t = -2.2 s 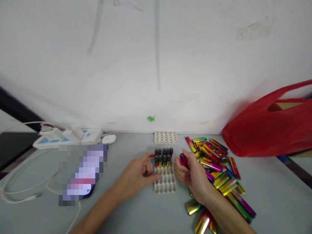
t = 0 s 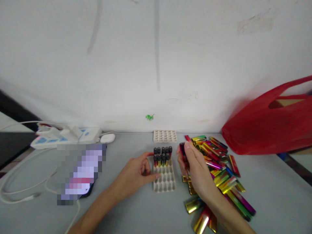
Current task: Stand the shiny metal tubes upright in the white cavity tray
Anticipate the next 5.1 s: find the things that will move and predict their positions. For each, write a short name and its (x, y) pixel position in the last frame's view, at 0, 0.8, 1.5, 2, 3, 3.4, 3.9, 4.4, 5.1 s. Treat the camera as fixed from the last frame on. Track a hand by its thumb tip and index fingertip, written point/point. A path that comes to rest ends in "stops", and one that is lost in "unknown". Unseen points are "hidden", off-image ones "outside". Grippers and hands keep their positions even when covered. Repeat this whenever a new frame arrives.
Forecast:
red and gold metal tube: (188, 139) (188, 139) (188, 139) (188, 139) (180, 153) (180, 157) (181, 150) (188, 147) (187, 147)

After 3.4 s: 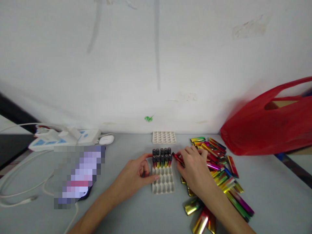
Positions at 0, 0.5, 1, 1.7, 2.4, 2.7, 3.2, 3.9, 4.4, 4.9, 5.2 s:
red and gold metal tube: (178, 159) (179, 151) (186, 148) (185, 149) (183, 149) (183, 150) (183, 159) (180, 163) stops
left hand: (158, 176)/(155, 158) (159, 176)/(155, 157) (159, 176)/(155, 158) (159, 178)/(154, 158) (161, 170)/(157, 156) (160, 171)/(156, 155) stops
right hand: (180, 159)/(178, 161) (177, 154)/(179, 154) (181, 150)/(183, 151) (179, 150)/(182, 151) (178, 151)/(179, 151) (177, 148)/(180, 159) (180, 145)/(181, 168) (176, 156)/(181, 172) (176, 152)/(182, 171) (177, 155)/(182, 171) (178, 157)/(181, 170)

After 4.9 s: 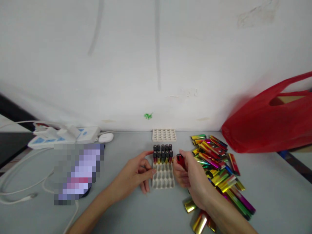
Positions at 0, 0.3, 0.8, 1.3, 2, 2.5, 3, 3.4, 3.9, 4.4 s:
red and gold metal tube: (181, 161) (180, 160) (181, 159) (189, 151) (165, 163) (160, 166) (157, 164) stops
pink and gold metal tube: (180, 164) (180, 164) (180, 164) (180, 164) (180, 164) (180, 164) (180, 164) (180, 164) (180, 164) (180, 156)
right hand: (177, 153)/(182, 169) (178, 155)/(182, 168) (177, 148)/(182, 168) (191, 138)/(182, 154) (161, 168)/(159, 162) (156, 174)/(155, 166) (158, 171)/(155, 164) (158, 170)/(155, 159) (180, 154)/(182, 157) (179, 155)/(182, 157)

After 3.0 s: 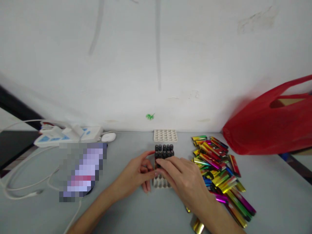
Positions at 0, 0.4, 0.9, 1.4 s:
pink and gold metal tube: (179, 162) (179, 162) (179, 162) (180, 156)
right hand: (159, 171)/(156, 164) (159, 170)/(156, 159) (180, 155)/(183, 157) (179, 155)/(183, 157)

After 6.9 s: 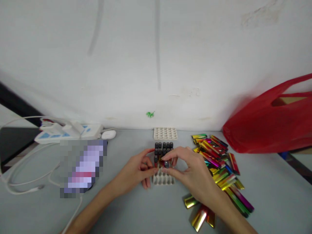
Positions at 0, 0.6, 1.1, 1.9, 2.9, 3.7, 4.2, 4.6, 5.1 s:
pink and gold metal tube: (166, 164) (161, 161) stops
blue and gold metal tube: hidden hidden hidden (198, 155) (191, 142) (193, 148) (192, 149) stops
left hand: (161, 169)/(157, 151) (162, 170)/(158, 151) (162, 170)/(158, 151) (161, 170)/(158, 151) (161, 170)/(158, 151) (164, 186)/(156, 148) (161, 190)/(155, 149) (161, 189)/(154, 150) (162, 187)/(156, 149)
right hand: (160, 168)/(163, 162) (159, 165)/(162, 161) (184, 149)/(180, 145) (195, 157)/(196, 157) (189, 142)/(188, 141) (190, 141)/(195, 156) (187, 143)/(193, 158) (186, 144)/(192, 159) (185, 144)/(190, 159)

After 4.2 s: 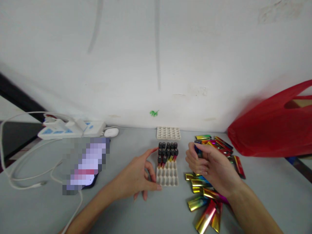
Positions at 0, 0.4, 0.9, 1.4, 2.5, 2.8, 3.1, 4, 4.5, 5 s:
blue and gold metal tube: (198, 150) (198, 149) (196, 149) (190, 155) (186, 157) (186, 157) (186, 157) (184, 158) stops
right hand: (193, 144)/(199, 160) (192, 145)/(198, 160) (190, 145)/(195, 161) (188, 143)/(190, 164) (183, 145)/(189, 167) (181, 146)/(188, 167) (182, 146)/(188, 167) (180, 146)/(186, 168) (179, 150)/(186, 169) (180, 149)/(186, 169)

